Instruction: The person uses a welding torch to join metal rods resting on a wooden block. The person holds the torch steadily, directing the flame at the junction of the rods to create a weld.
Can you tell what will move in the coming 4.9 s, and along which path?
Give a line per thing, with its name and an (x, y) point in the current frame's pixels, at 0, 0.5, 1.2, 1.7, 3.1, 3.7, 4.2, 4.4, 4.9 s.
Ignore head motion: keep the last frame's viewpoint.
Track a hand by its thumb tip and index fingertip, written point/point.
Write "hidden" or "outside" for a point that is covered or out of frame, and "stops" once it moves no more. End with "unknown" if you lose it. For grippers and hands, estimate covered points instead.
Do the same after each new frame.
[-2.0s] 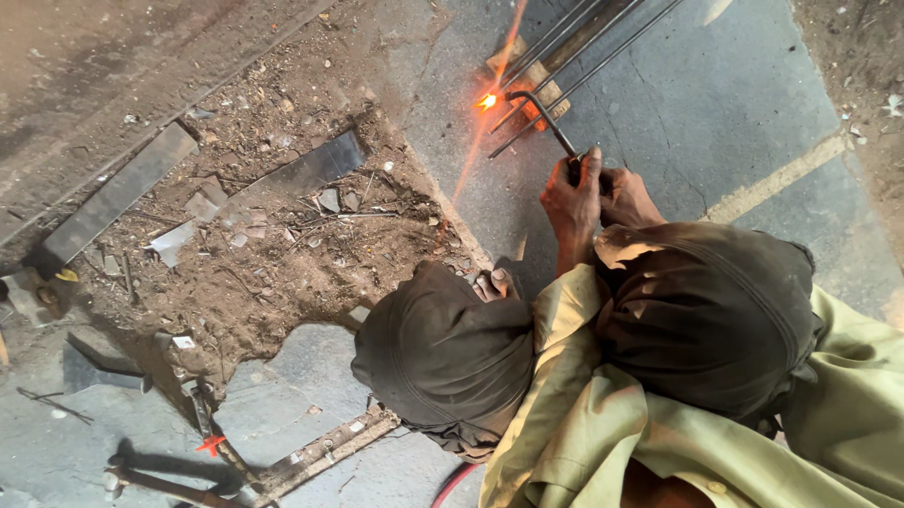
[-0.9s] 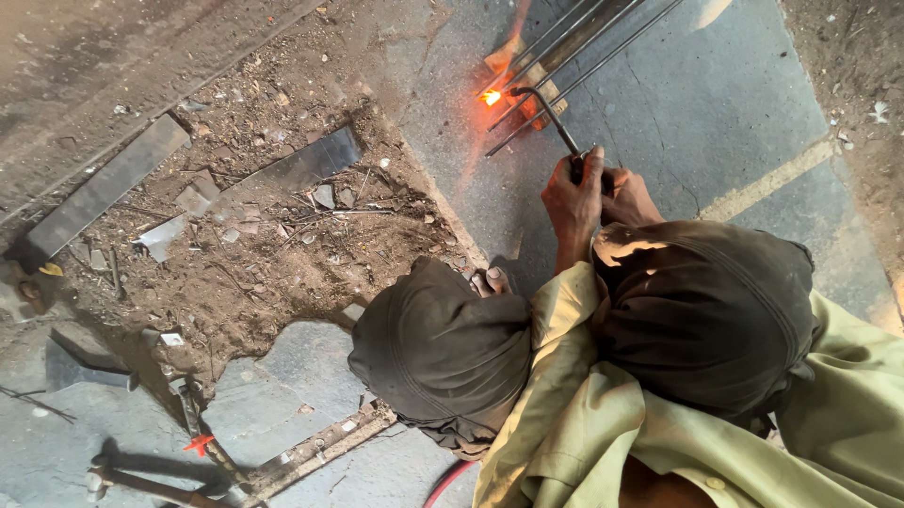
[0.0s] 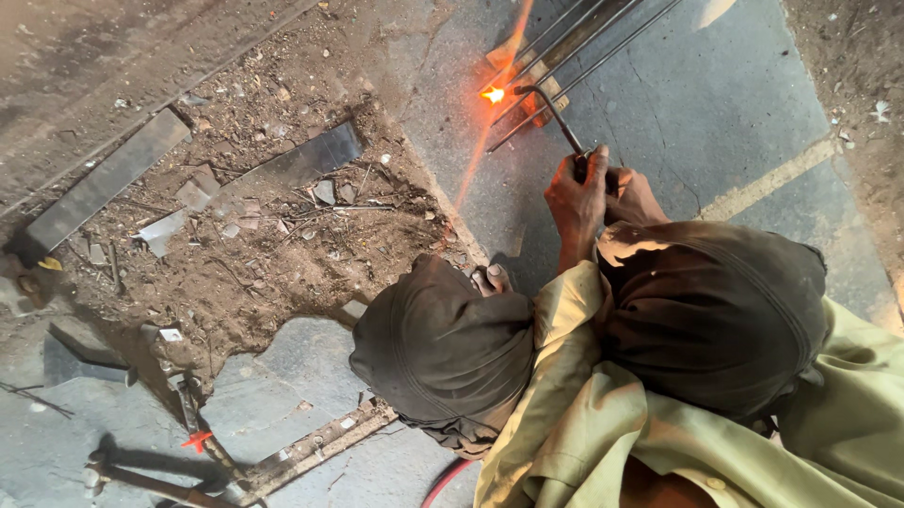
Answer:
right hand: (592, 191)/(600, 196) (590, 192)/(599, 195) (590, 188)/(584, 184) (577, 188)/(575, 180) stops

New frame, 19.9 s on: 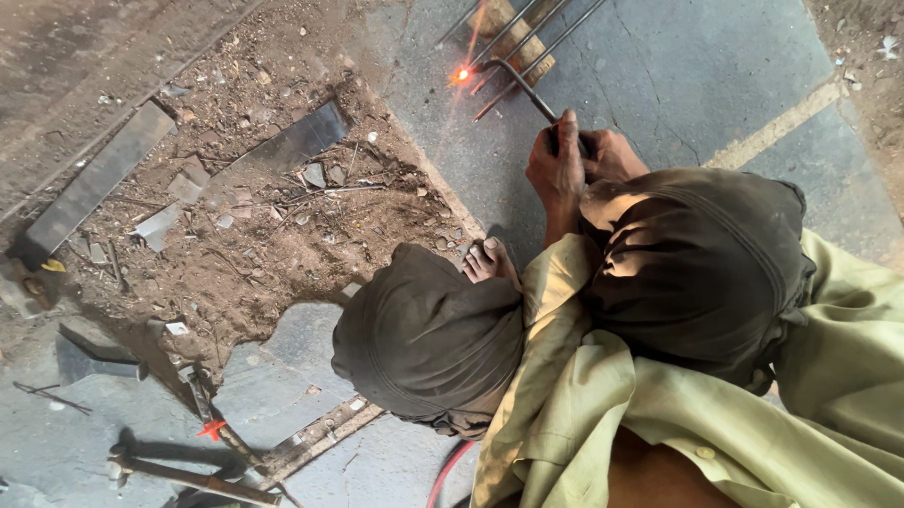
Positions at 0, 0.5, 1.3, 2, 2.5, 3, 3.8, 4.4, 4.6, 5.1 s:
gas welding torch with bent nozzle: (545, 110) (546, 116) (546, 130) (548, 113) stops

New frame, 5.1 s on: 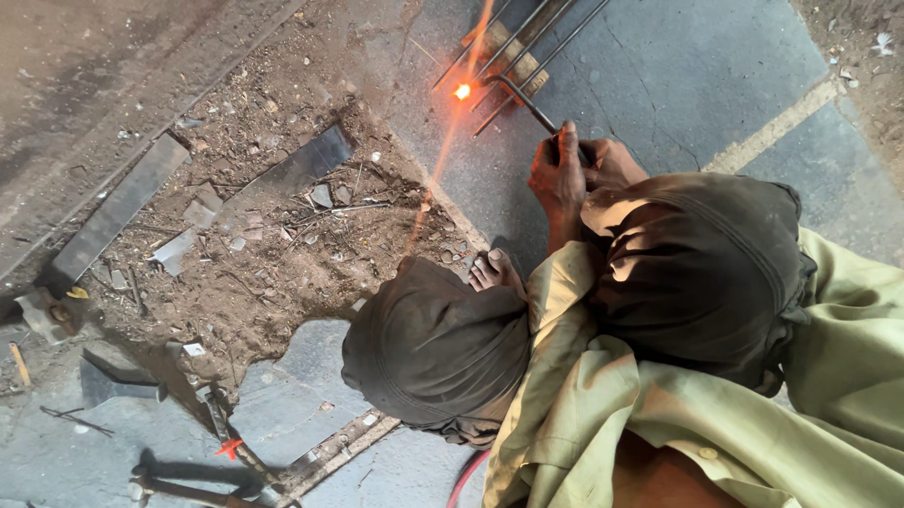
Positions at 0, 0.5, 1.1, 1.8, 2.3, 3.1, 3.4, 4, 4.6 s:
left hand: (568, 124)/(569, 141) (563, 124)/(560, 135) (555, 123)/(554, 132) stops
right hand: (571, 170)/(575, 167) (567, 165)/(568, 159) (557, 162)/(558, 145) stops

